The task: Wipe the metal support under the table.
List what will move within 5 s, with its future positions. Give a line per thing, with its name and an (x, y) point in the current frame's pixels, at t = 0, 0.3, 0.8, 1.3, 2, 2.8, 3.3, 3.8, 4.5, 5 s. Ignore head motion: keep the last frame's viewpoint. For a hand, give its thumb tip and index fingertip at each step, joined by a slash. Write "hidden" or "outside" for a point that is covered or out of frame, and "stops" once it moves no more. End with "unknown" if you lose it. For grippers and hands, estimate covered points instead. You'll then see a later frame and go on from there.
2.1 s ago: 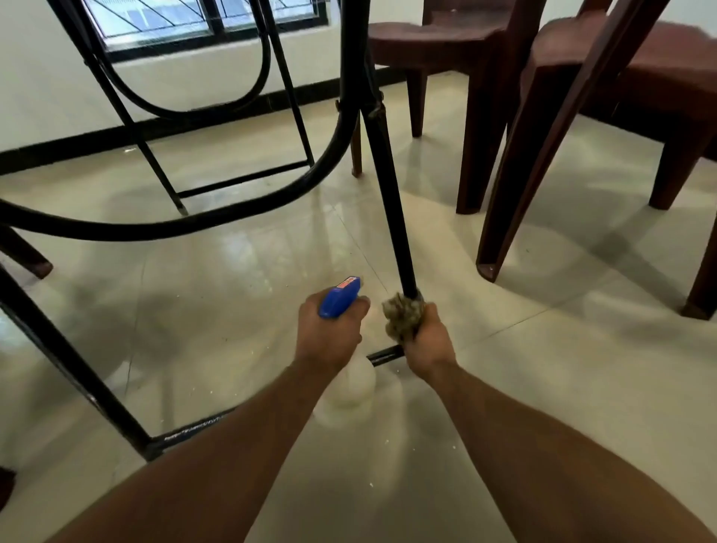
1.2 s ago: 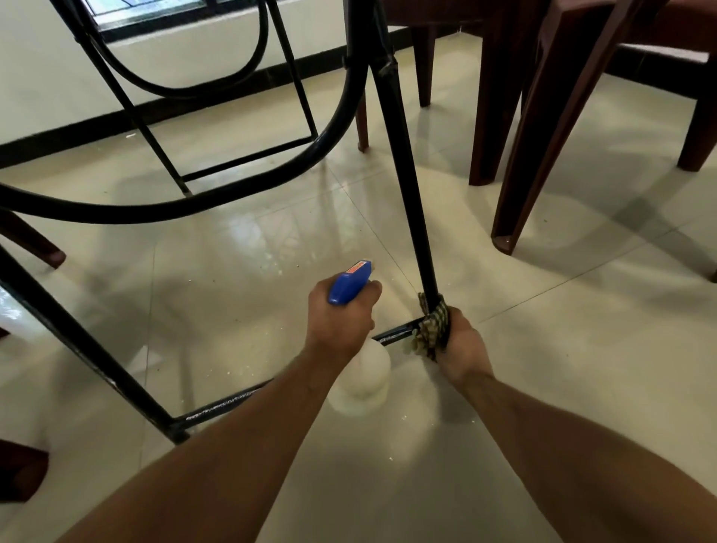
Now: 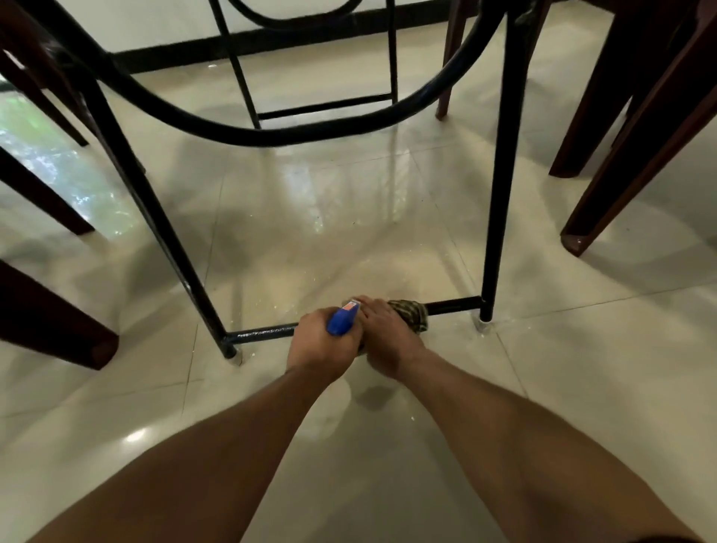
white spray bottle with blue nozzle: (339, 347) (307, 385) (251, 385) (206, 386) (147, 398) (137, 383) (138, 385) (139, 351) (78, 282) (29, 243)
green checkered rag: (406, 316) (412, 316) (323, 332) (327, 328) (297, 336) (218, 344) (201, 313) (216, 332) (148, 253) (102, 150)
left hand: (358, 319)/(355, 325) (327, 345)/(322, 349) (274, 342)/(268, 341) (227, 343)/(221, 352) (169, 365)/(162, 373) (158, 341)/(147, 347) (162, 343)/(148, 349) (159, 316)/(153, 327) (99, 251)/(93, 270) (51, 196)/(49, 215)
right hand: (366, 339)/(341, 307) (414, 331)/(423, 297) (331, 342)/(330, 307) (268, 343)/(277, 310) (246, 349)/(255, 320) (221, 323)/(212, 334) (167, 334)/(193, 321) (195, 329)/(221, 331) (135, 213)/(142, 217) (70, 117)/(114, 132)

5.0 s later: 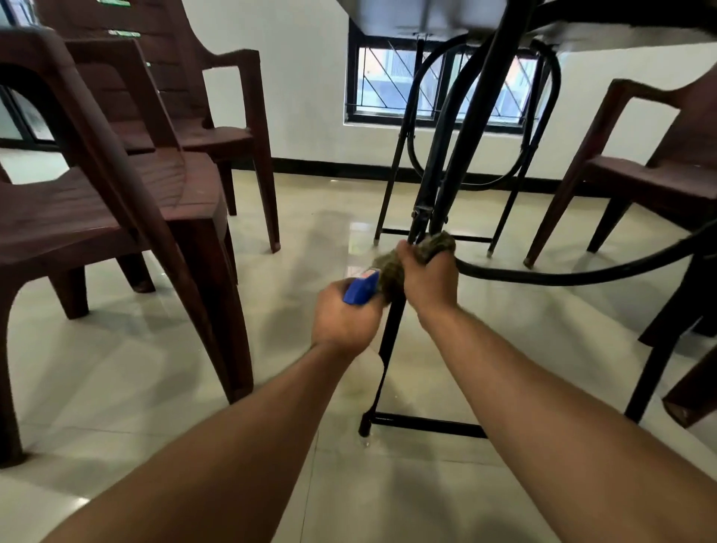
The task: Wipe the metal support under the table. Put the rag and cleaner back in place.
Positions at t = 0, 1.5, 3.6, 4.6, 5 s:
white spray bottle with blue nozzle: (358, 313) (337, 350) (484, 442) hidden hidden
green checkered rag: (403, 263) (397, 350) (517, 457) hidden hidden
left hand: (387, 288)/(382, 300) (351, 334)/(344, 339) (498, 452)/(491, 448) unknown
right hand: (402, 243)/(411, 254) (378, 318)/(386, 328) (512, 469)/(503, 433) unknown

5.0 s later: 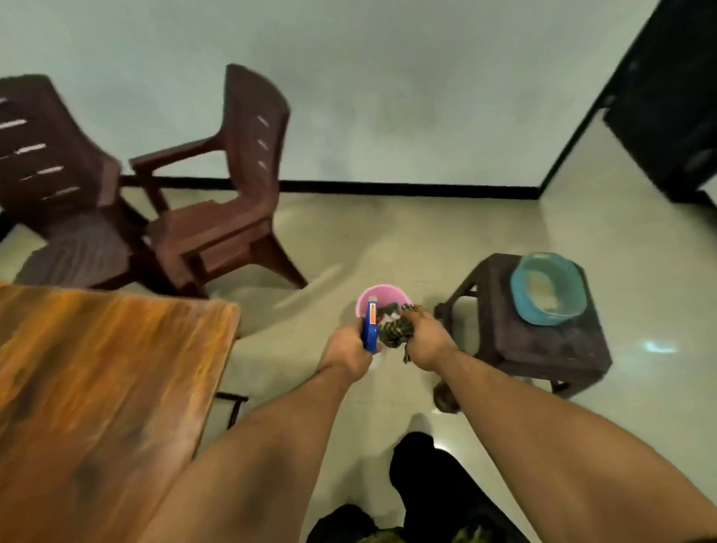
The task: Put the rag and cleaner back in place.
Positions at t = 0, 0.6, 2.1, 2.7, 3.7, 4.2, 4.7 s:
white spray bottle with blue nozzle: (372, 333) (547, 249) (549, 264) stops
green checkered rag: (395, 331) (576, 272) (593, 282) (593, 286) (592, 290) (603, 271) (596, 274)
left hand: (376, 348)/(372, 331) (564, 248)/(555, 239) (580, 251)/(568, 284) (599, 249)/(599, 257) (570, 265)/(555, 263) (572, 255)/(571, 250) (566, 268)/(568, 257)
right hand: (413, 341)/(404, 309) (585, 287)/(573, 267) (619, 271)/(593, 266) (605, 297)/(594, 303) (617, 268)/(601, 278) (624, 270)/(633, 272) (613, 284)/(614, 274)

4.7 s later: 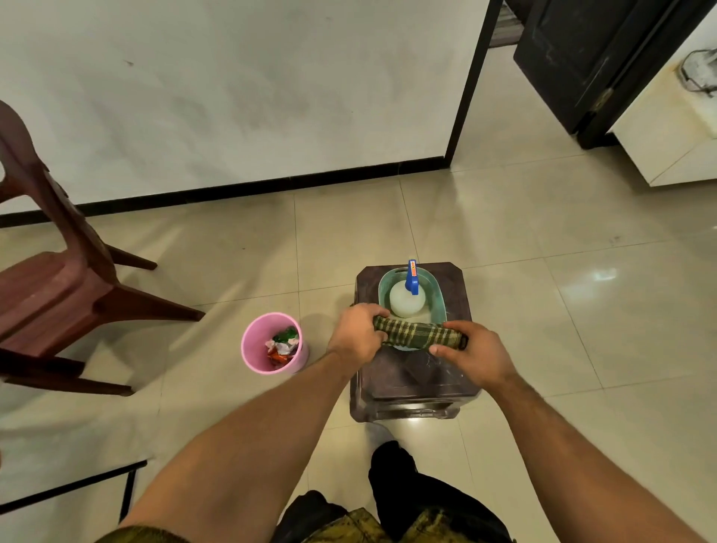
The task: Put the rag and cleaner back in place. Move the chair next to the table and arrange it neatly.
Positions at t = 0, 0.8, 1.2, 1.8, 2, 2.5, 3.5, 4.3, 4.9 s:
left hand: (383, 333)/(389, 313) (419, 336)/(428, 350) (407, 329)/(423, 339) (404, 357)/(397, 352) (399, 350)/(391, 345) (389, 351)/(375, 342) outside unknown
right hand: (433, 348)/(441, 327) (416, 396)/(402, 362) (441, 338)/(432, 345) (432, 346)/(439, 333) (433, 340)/(441, 329) (428, 349)/(438, 326) outside unknown

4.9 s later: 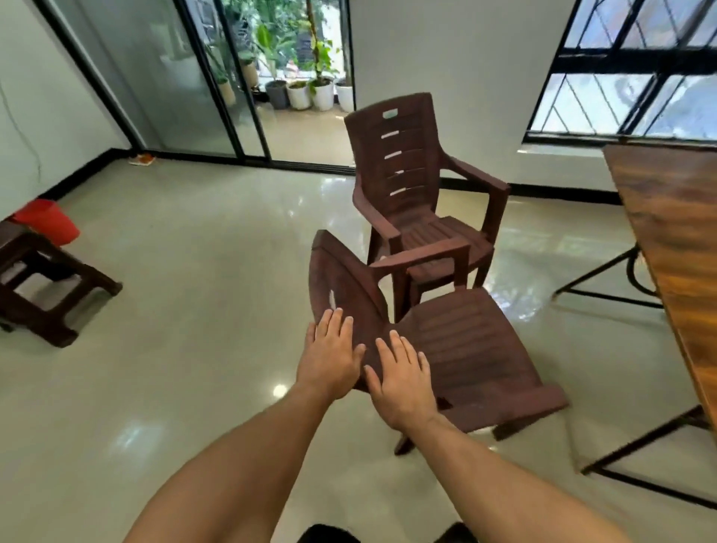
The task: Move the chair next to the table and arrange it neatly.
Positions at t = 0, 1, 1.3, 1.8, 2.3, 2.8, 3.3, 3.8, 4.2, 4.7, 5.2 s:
maroon plastic armchair: (426, 347) (418, 346) (421, 340) (424, 346) (475, 368) (510, 373) stops
left hand: (360, 339)/(347, 313) (345, 312)/(337, 300) (335, 308)/(332, 300) (327, 288)/(327, 286) (401, 296)/(396, 295) (436, 304)/(443, 304) (409, 254)/(438, 253) (365, 151)/(383, 145) (361, 112)/(372, 107) (380, 107)/(392, 112) (371, 113)/(378, 120)
right hand: (368, 364)/(379, 338) (309, 314)/(339, 330) (302, 309)/(331, 343) (301, 291)/(328, 328) (374, 296)/(397, 336) (420, 309)/(446, 349) (411, 274)/(437, 298) (364, 148)/(384, 156) (355, 104)/(371, 109) (371, 102)/(384, 109) (351, 105)/(364, 114)

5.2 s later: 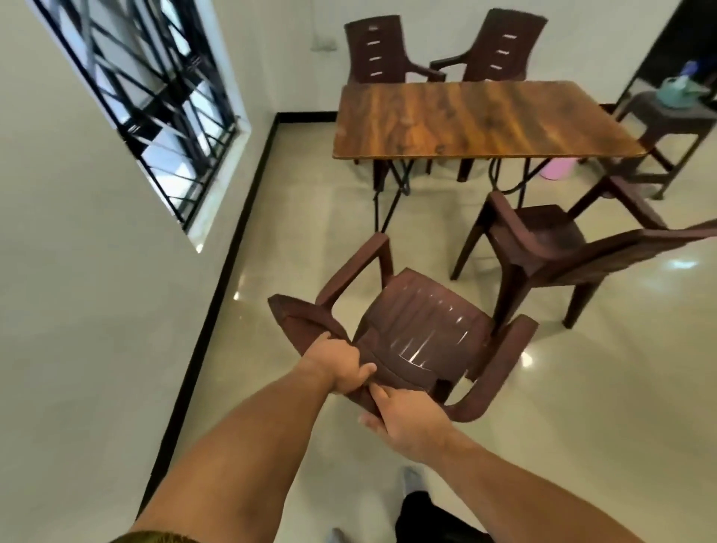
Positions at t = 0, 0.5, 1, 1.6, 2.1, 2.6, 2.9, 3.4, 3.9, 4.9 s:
maroon plastic armchair: (560, 249) (560, 249) (560, 249) (560, 249) (560, 249) (618, 204) (624, 198) (635, 205) (636, 208) (626, 196)
maroon plastic armchair: (403, 336) (411, 310) (414, 259) (409, 248) (409, 253) (417, 249) (421, 245) (425, 250) (425, 250) (422, 242)
left hand: (374, 361)/(350, 362) (414, 320)/(391, 330) (471, 264)/(462, 257) (441, 249)/(436, 239) (515, 235)/(501, 236) (519, 228)/(513, 232) (529, 221)/(524, 225) (531, 232)/(527, 235) (531, 233)/(528, 236) (527, 217)/(522, 221)
right hand: (362, 412)/(369, 381) (432, 366)/(429, 348) (507, 251)/(498, 246) (494, 235)/(483, 228) (547, 232)/(541, 221) (655, 239)/(642, 240) (633, 222)/(616, 225) (631, 234)/(611, 234) (636, 236)/(614, 235) (628, 223)/(605, 221)

